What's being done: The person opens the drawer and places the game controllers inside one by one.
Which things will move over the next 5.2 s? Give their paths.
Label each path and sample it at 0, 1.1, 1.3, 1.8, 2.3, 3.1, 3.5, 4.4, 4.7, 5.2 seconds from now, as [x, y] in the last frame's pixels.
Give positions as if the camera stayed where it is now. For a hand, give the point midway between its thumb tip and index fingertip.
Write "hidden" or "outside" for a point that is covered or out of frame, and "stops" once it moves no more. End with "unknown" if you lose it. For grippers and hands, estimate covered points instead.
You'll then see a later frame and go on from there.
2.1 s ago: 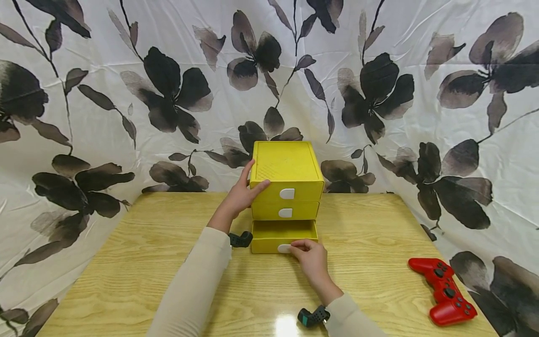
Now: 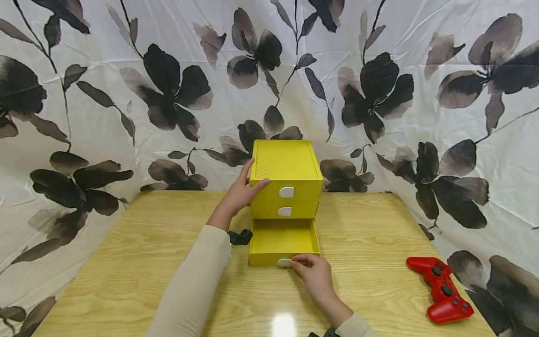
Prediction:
right hand: [282, 258] [317, 256] [323, 255] [335, 259] [352, 255] [380, 254] [398, 253] [416, 266] [420, 273] [425, 281]

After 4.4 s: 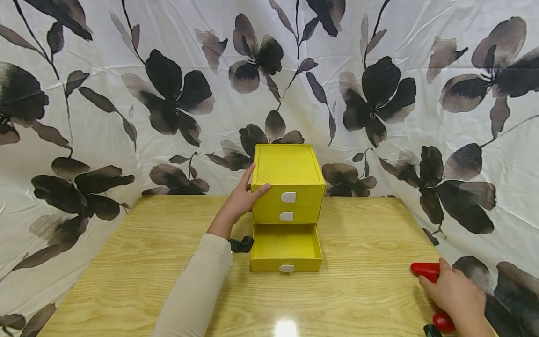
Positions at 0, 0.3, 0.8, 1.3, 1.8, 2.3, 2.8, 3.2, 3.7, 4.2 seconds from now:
red game controller: [443, 294] [443, 295] [443, 294] [437, 289] [418, 274] [400, 261] [385, 247] [369, 238] [353, 232] [339, 229]
right hand: [421, 271] [425, 278] [430, 286] [419, 277] [402, 260] [383, 247] [368, 235] [354, 226] [338, 222] [324, 221]

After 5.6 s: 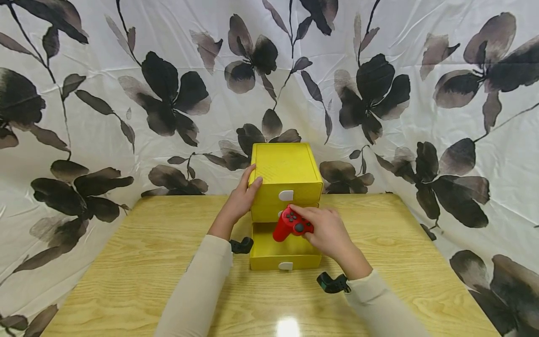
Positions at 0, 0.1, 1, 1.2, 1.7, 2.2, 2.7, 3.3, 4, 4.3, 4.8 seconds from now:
red game controller: [302, 226] [298, 226] [284, 232] [284, 233] [281, 237] [279, 240] [281, 242] stops
right hand: [289, 220] [287, 220] [273, 224] [273, 226] [270, 231] [269, 236] [269, 238] [269, 241] [270, 241] [271, 241] [273, 236]

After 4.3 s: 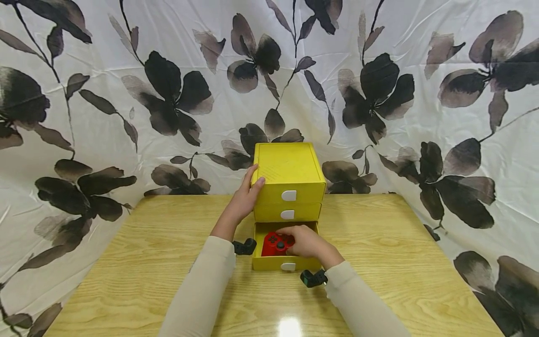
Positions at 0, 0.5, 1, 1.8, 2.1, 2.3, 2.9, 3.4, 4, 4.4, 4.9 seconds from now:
right hand: [274, 241] [275, 236] [279, 236] [284, 247] [286, 253] [288, 254] [288, 263] [283, 264] [284, 262] [283, 261] [285, 256]

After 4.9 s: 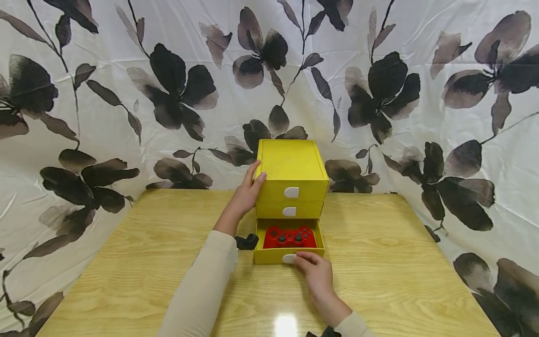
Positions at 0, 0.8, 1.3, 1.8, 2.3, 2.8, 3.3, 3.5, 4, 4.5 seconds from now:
yellow drawer with white pull tab: [287, 251] [287, 241] [286, 236] [285, 231] [285, 228] stops
right hand: [287, 252] [285, 243] [284, 237] [284, 229] [284, 224] stops

